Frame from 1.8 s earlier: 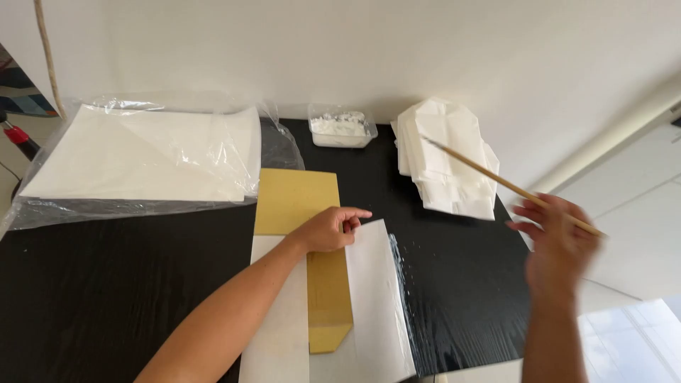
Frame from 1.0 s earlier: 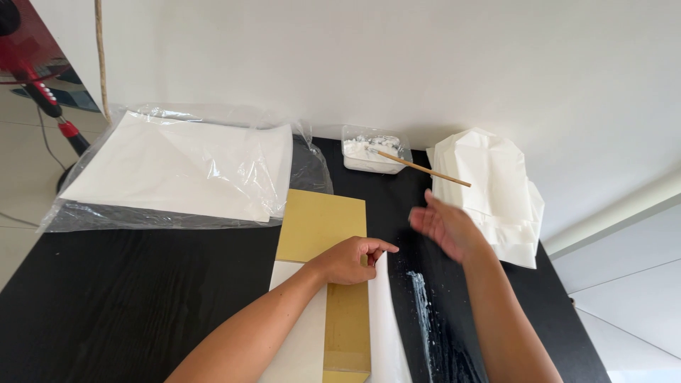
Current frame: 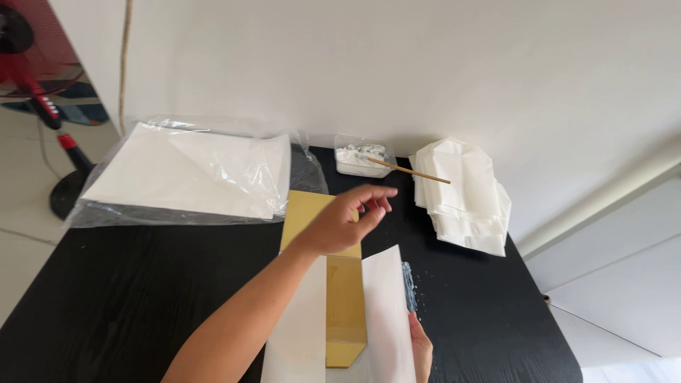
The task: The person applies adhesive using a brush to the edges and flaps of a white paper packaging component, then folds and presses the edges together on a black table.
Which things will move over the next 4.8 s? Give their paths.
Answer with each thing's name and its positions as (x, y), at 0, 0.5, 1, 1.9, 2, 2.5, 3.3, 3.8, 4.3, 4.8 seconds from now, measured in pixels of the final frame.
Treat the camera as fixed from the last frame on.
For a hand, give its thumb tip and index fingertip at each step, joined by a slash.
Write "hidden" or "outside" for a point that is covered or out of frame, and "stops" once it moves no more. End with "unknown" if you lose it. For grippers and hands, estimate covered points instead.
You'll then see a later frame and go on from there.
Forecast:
white paper bag sheet: (343, 324) (334, 333) (318, 339) (319, 342) (320, 342) (324, 338) (325, 345) (325, 339) (328, 340) (325, 332)
left hand: (381, 212)/(396, 195) (285, 336)/(294, 293) (299, 345)/(300, 282) (304, 361)/(307, 277) (305, 362)/(307, 277) (299, 356)/(311, 269) outside/(300, 360) outside/(303, 357) outside/(306, 359) (285, 375)/(303, 336)
right hand: (409, 313)/(388, 309) (409, 314)/(395, 313) (367, 312)/(344, 299) (331, 289)/(326, 273) (327, 294)/(324, 275) outside (451, 285)/(441, 266) (475, 302)/(475, 276) outside/(350, 364) outside/(348, 343)

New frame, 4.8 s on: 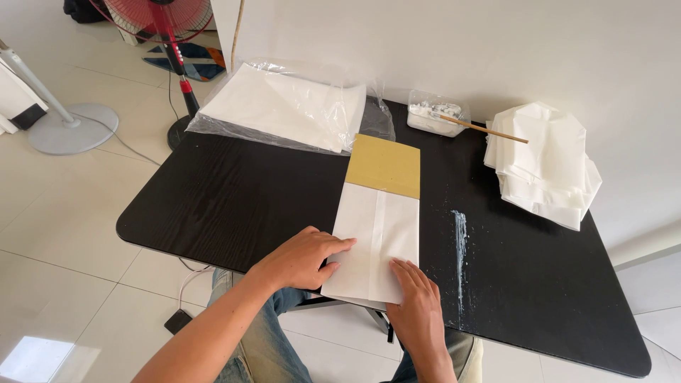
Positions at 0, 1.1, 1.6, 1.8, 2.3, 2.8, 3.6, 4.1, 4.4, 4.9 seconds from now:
white paper bag sheet: (375, 245) (377, 234) (373, 230) stops
left hand: (335, 265)/(355, 241) (369, 232)/(376, 220) (367, 224)/(366, 207) (364, 220)/(366, 211) (363, 227)/(377, 219) (358, 231)/(376, 217) (361, 231)/(374, 221) (368, 274)/(377, 222) (367, 286)/(375, 217) (364, 285)/(379, 221)
right hand: (400, 300)/(393, 262) (388, 228)/(392, 224) (406, 220)/(401, 229) (388, 250)/(391, 231) (384, 251)/(388, 227) (387, 247)/(394, 223) (385, 252)/(390, 228) (371, 263)/(383, 229) (363, 280)/(386, 230) (362, 287)/(378, 222)

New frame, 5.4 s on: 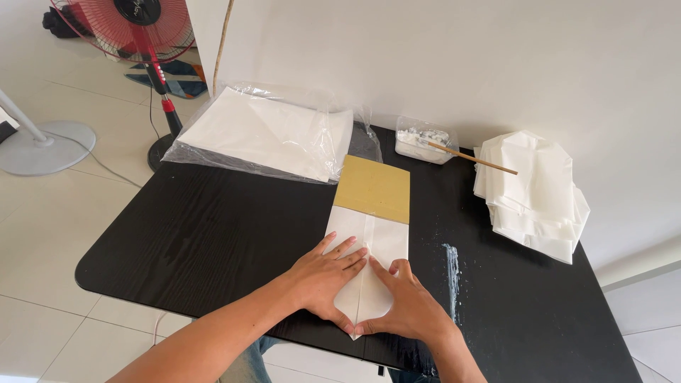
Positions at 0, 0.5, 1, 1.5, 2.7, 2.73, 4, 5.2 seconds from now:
white paper bag sheet: (365, 269) (365, 269) (367, 269) (366, 270) (365, 268) (365, 268) (363, 271) (379, 228)
left hand: (355, 337)/(368, 257) (353, 337)/(372, 257) (352, 336)/(372, 246) (360, 295)/(351, 235) (347, 277)/(347, 280) (347, 278)/(347, 280) (349, 268)/(336, 275) (365, 256)/(357, 253)
right hand: (353, 333)/(375, 258) (363, 310)/(388, 266) (361, 314)/(388, 266) (374, 280)/(387, 268) (377, 271)/(383, 274) (375, 275)/(382, 274) (379, 273)/(378, 275) (488, 152)/(482, 153)

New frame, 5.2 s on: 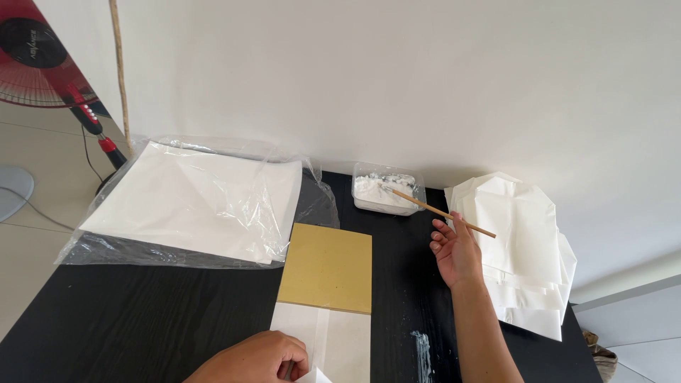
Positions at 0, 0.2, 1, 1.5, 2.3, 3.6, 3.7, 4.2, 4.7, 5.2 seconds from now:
wooden-handled glue brush: (439, 212) (453, 211) (431, 302) (419, 328) (418, 330) (426, 330) (424, 330) (419, 323) stops
white paper bag sheet: (325, 346) (322, 350) outside outside stops
left hand: outside outside/(295, 381) outside/(299, 376) outside/(298, 374) outside/(291, 380) outside outside outside stops
right hand: (457, 215)/(451, 213) (475, 216)/(460, 210) (488, 290)/(469, 296) (465, 306)/(447, 315) (462, 312)/(442, 319) (467, 312)/(447, 320) (466, 313)/(445, 320) (462, 306)/(443, 315) (458, 305)/(439, 317) (457, 302)/(439, 313)

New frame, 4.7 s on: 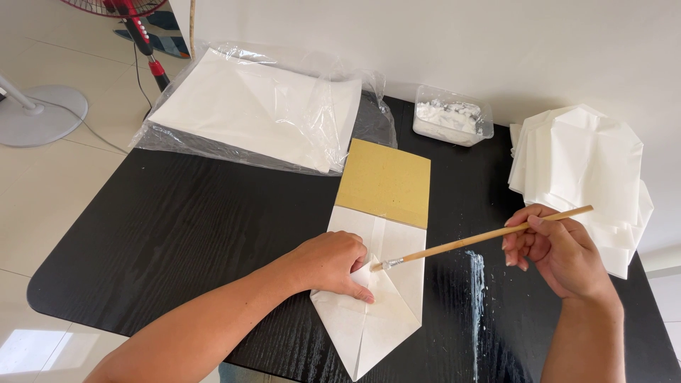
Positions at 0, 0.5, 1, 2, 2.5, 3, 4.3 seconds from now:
wooden-handled glue brush: (482, 237) (482, 232) (492, 246) (501, 241) (493, 241) (483, 247) (472, 246)
right hand: (532, 219)/(509, 229) (532, 215)/(510, 225) (538, 220)/(521, 237) (554, 224)/(532, 233) (548, 224)/(525, 231) (530, 229)/(509, 238) (519, 227)/(499, 235)

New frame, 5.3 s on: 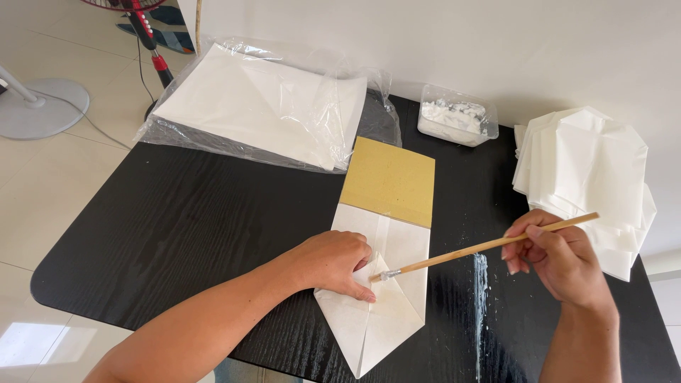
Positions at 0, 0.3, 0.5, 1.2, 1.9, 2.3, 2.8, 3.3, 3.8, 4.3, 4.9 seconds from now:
wooden-handled glue brush: (484, 247) (491, 238) (478, 247) (488, 243) (482, 247) (487, 246) (475, 249) (466, 250) (481, 248) stops
left hand: (372, 304)/(349, 274) (373, 303)/(348, 274) (372, 303)/(345, 275) (368, 312)/(343, 275) (352, 309)/(345, 273) stops
right hand: (531, 228)/(509, 238) (540, 223)/(520, 234) (522, 227)/(501, 237) (533, 227)/(514, 238) (529, 231)/(508, 241) (530, 232)/(509, 241) (516, 235)/(496, 243) (508, 234)/(487, 242) (526, 233)/(506, 242) (532, 232)/(510, 241) (525, 230)/(504, 240)

